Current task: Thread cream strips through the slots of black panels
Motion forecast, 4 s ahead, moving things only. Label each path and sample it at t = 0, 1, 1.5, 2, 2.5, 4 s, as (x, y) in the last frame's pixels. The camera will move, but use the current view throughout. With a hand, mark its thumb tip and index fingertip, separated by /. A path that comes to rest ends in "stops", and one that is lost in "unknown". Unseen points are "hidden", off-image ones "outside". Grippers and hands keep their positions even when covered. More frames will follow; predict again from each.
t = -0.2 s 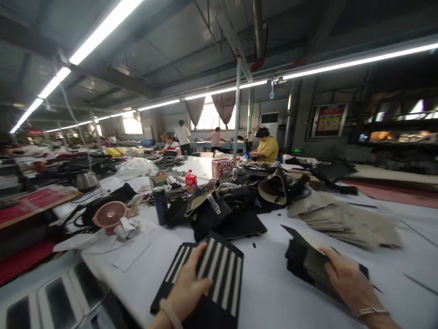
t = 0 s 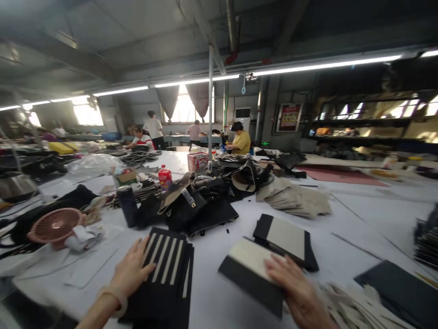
black panel with cream strips: (163, 271) (153, 274) stops
black panel with cream strips: (255, 270) (244, 296) (249, 316) (238, 302) (232, 291) (220, 291)
left hand: (151, 259)/(149, 236) (262, 317)/(261, 300) (269, 328)/(264, 303) (262, 321)/(264, 300) outside/(265, 296) unknown
right hand: (282, 285)/(265, 272) (264, 289)/(259, 286) (275, 313)/(274, 312) unknown

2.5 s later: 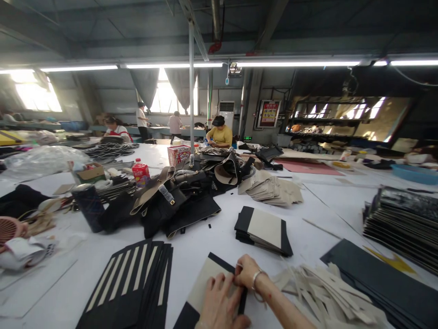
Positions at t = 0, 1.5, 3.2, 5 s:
black panel with cream strips: (211, 295) (203, 301) (203, 302) (210, 296)
bunch of cream strips: hidden (238, 304) (222, 305) (227, 290)
right hand: (239, 282)/(238, 278) (229, 268)/(230, 283) (202, 280)/(210, 294) (212, 276)/(213, 270)

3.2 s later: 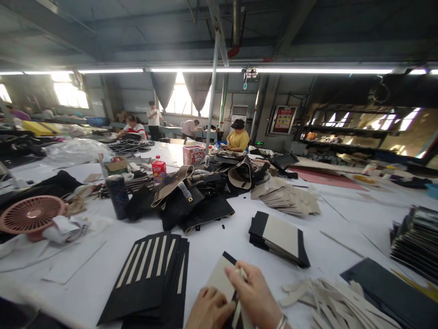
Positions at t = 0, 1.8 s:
bunch of cream strips: (245, 300) (249, 288)
right hand: (225, 273)/(232, 288) (234, 272)/(235, 267)

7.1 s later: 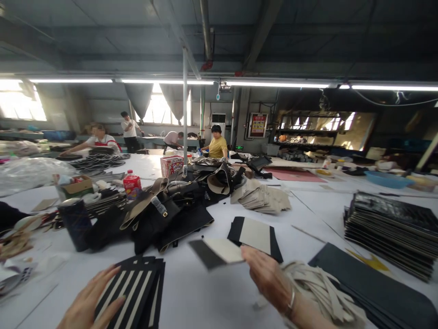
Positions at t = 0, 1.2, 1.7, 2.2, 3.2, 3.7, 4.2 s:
black panel with cream strips: (125, 294) (108, 319) stops
black panel with cream strips: (220, 251) (218, 319) outside (212, 327) outside outside (200, 323)
left hand: (126, 293)/(129, 267) outside/(240, 305) outside/(241, 313) outside/(240, 303) (247, 328)/(239, 300) outside unknown
right hand: (253, 267)/(240, 259) (245, 300)/(238, 298) outside outside (232, 314)/(230, 312) (233, 302)/(236, 305) (216, 318)/(218, 322)

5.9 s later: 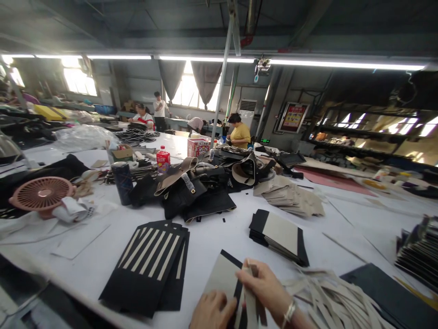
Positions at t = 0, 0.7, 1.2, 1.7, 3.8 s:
black panel with cream strips: (229, 292) (228, 284) (228, 292) (229, 286) (236, 277)
bunch of cream strips: (251, 300) (244, 283) (240, 275) (236, 284) hidden
right hand: (235, 277)/(241, 285) (235, 274)/(233, 270) (232, 268)/(235, 269) (227, 266)/(230, 267) (238, 280)/(222, 263)

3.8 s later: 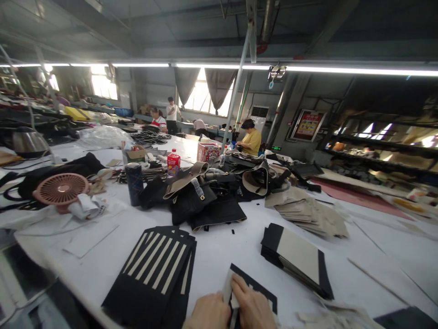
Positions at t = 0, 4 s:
black panel with cream strips: (248, 302) (160, 261)
black panel with cream strips: (298, 253) (251, 324)
left hand: (223, 314)/(227, 307) outside
right hand: (249, 306)/(230, 281) outside

